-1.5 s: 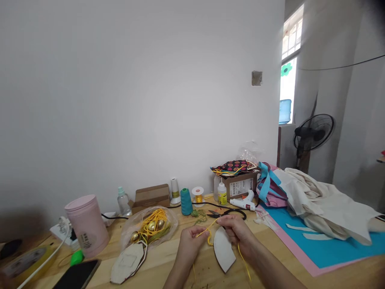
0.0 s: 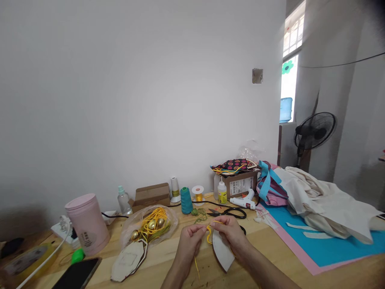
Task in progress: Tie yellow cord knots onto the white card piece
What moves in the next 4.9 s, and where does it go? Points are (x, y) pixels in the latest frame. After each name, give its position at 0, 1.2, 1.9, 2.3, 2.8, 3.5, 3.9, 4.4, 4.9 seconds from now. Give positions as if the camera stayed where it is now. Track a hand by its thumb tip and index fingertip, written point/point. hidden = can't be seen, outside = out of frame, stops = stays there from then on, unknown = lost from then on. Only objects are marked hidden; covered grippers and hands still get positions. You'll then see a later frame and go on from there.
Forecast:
left hand: (208, 226)/(210, 230) (214, 234)/(216, 230) (212, 232)/(215, 231) (208, 227)/(210, 228) (209, 231)/(210, 231) (206, 226)/(207, 226) (200, 222)/(201, 224) (203, 224)/(204, 220) unknown
right hand: (211, 223)/(211, 227) (211, 223)/(212, 225) (211, 222)/(212, 225) (207, 227)/(205, 235) (211, 221)/(212, 230) (207, 243)/(209, 241) (206, 233)/(209, 242) (207, 234)/(206, 227) (209, 233)/(206, 220)

